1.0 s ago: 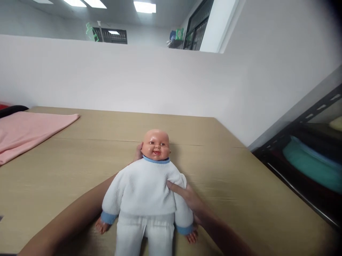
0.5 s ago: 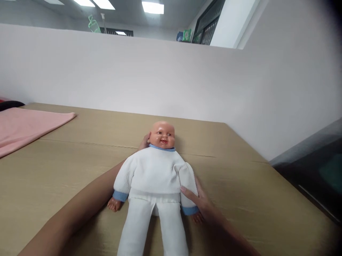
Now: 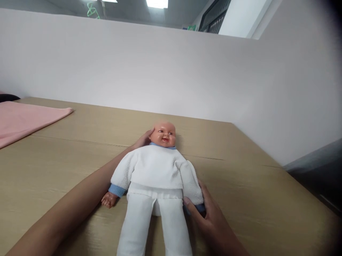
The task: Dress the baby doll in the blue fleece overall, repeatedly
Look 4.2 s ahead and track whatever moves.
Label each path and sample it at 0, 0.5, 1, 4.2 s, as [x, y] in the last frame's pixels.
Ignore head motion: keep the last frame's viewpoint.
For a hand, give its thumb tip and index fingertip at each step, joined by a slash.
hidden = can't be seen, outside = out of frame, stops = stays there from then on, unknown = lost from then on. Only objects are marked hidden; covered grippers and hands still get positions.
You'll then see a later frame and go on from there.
right hand: [184, 196]/[189, 176] [184, 197]/[188, 177] [185, 199]/[189, 178] outside

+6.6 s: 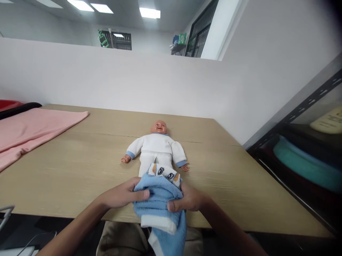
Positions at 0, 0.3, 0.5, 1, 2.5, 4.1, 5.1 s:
blue fleece overall: [159, 203] [159, 205] [156, 201] [156, 203] [155, 193] [164, 182] [165, 177]
left hand: [150, 196]/[160, 193] [144, 208]/[158, 195] [147, 197]/[153, 190] [147, 189]/[145, 186] [143, 185]/[142, 175] [164, 173]/[168, 154] [166, 169]/[168, 169]

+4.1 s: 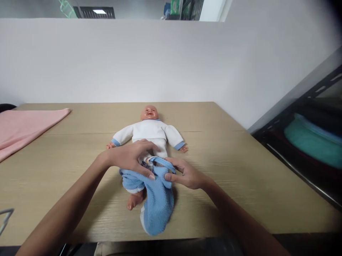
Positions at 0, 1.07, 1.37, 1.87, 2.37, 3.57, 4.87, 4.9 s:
blue fleece overall: [154, 191] [155, 183] [155, 180] [157, 175] [164, 176] [160, 180] [154, 181] [154, 181]
left hand: [153, 179]/[159, 153] [155, 176]/[160, 172] [150, 181]/[157, 176] [166, 168]/[166, 170] [166, 188]/[167, 176] [159, 182]/[164, 166] [160, 183]/[162, 169] [158, 181]/[159, 166]
right hand: [162, 178]/[159, 173] [173, 199]/[171, 192] [169, 174]/[164, 177] [167, 188]/[162, 184] [172, 178]/[173, 170] [171, 190]/[179, 173] [173, 178]/[170, 172] [173, 173]/[171, 170]

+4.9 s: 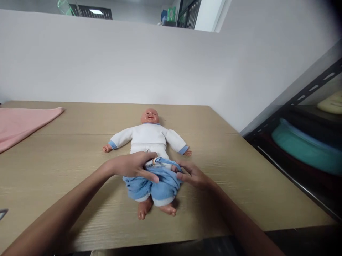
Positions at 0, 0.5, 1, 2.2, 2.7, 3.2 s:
baby doll in white outfit: [149, 139] [149, 139] [149, 139] [148, 132] [148, 132] [150, 130]
blue fleece overall: [155, 183] [153, 180] [152, 174] [149, 154] [149, 154] [152, 152]
left hand: [160, 182]/[159, 167] [135, 177]/[140, 165] [130, 181]/[130, 173] [133, 141]/[136, 139] [130, 144]/[135, 142] [133, 142]/[137, 141]
right hand: [174, 175]/[171, 171] [168, 168]/[169, 166] [163, 161]/[167, 160] [163, 138]/[161, 137] [169, 138]/[167, 137] [171, 136]/[166, 138]

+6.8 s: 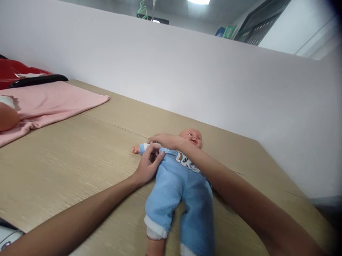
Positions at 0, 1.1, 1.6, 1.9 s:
right hand: [157, 149]/[149, 148] [172, 151]/[179, 150] [184, 147]/[187, 147] [186, 148]/[189, 148]

